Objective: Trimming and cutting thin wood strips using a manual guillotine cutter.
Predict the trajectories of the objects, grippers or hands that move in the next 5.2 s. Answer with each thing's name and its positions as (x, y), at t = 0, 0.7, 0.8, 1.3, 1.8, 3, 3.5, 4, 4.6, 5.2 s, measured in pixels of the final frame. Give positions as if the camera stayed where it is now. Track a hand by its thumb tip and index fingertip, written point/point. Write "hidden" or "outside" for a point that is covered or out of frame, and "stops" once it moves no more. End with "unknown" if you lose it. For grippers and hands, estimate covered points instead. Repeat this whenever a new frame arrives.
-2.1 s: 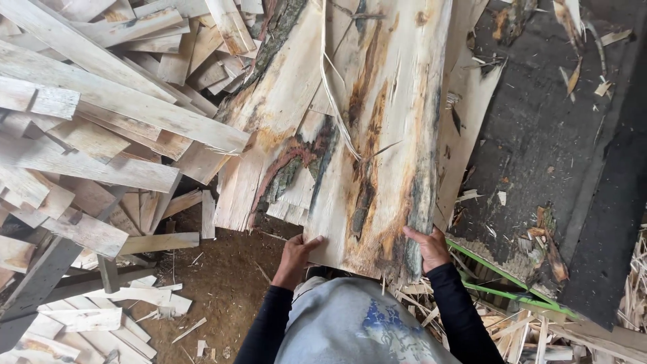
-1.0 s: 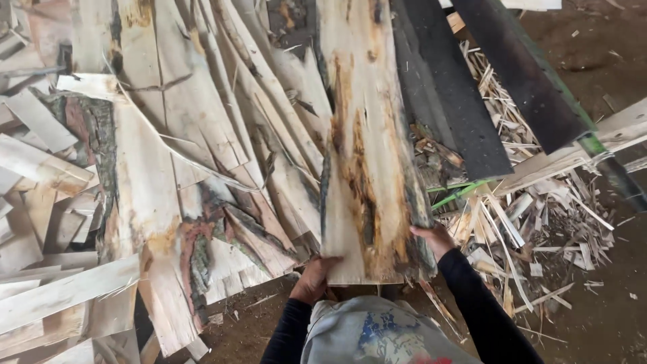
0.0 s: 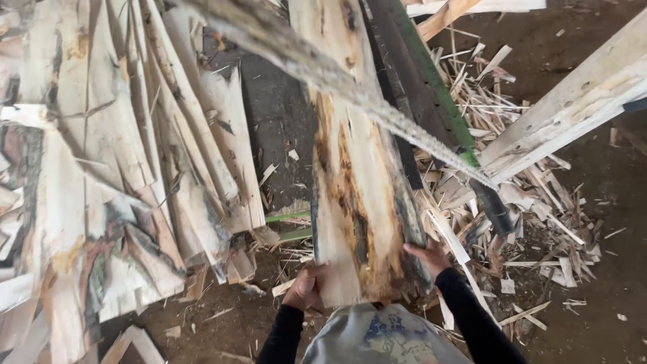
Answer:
thin wood sheet with brown streaks: (352, 157) (364, 129) (364, 124) (364, 109) (363, 110) (354, 137) (379, 109) (357, 133) (367, 136) (364, 136)
green guillotine blade lever with black handle: (437, 106) (439, 88) (441, 90) (429, 100) (421, 112) (436, 95) (436, 95) (436, 95) (440, 95) (435, 100)
left hand: (329, 262)/(335, 257) (344, 227)/(341, 218) (347, 220)/(346, 207) (357, 196)/(350, 195) (354, 171)/(348, 170) (337, 233)/(332, 228) (391, 194)/(394, 185) (348, 235)/(346, 226) (366, 234)/(362, 227) (363, 226)/(360, 225)
right hand: (405, 245)/(415, 235) (475, 194)/(470, 166) (477, 195)/(472, 167) (462, 204)/(463, 186) (445, 217)/(451, 198) (395, 223)/(395, 213) (399, 205)/(396, 183) (403, 229)/(398, 213) (471, 196)/(465, 180) (467, 205)/(465, 175)

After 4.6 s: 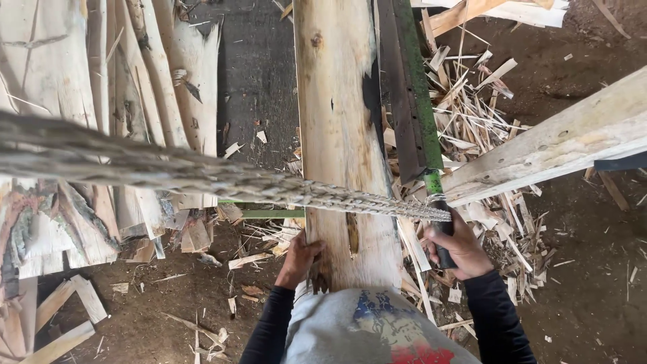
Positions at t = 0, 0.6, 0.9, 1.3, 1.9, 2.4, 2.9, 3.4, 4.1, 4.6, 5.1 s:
thin wood sheet with brown streaks: (342, 136) (343, 134) (349, 132) (344, 129) (345, 116) (343, 139) (346, 131) (348, 132) (360, 121) (349, 120) (324, 113)
green guillotine blade lever with black handle: (419, 111) (411, 115) (417, 122) (411, 120) (402, 132) (409, 119) (419, 93) stops
left hand: (322, 242)/(322, 232) (325, 230)/(324, 227) (311, 210)/(317, 210) (326, 202)/(311, 190) (322, 177)/(322, 171) (311, 234)/(313, 225) (310, 155)/(312, 150) (313, 128)/(317, 129) (323, 146)/(323, 137) (324, 161)/(314, 145) (376, 151)/(361, 128)
right hand: (429, 230)/(431, 206) (422, 239)/(430, 203) (424, 237)/(432, 218) (428, 239)/(431, 222) (405, 246)/(414, 236) (446, 225)/(428, 223) (396, 252)/(391, 238) (389, 255)/(391, 242) (398, 246)/(400, 238) (388, 242)/(391, 228) (373, 250)/(363, 250)

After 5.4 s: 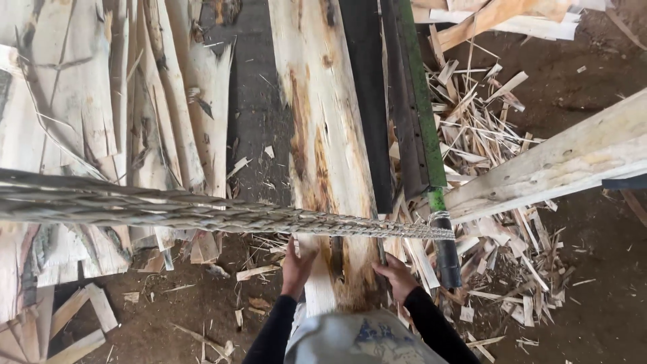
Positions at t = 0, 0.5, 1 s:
thin wood sheet with brown streaks: (328, 147) (336, 156) (346, 180)
left hand: (316, 249)/(300, 238) (309, 255)/(311, 247) (324, 264)/(320, 258)
right hand: (375, 263)/(372, 255) (372, 267)/(373, 263) (381, 267)/(387, 250)

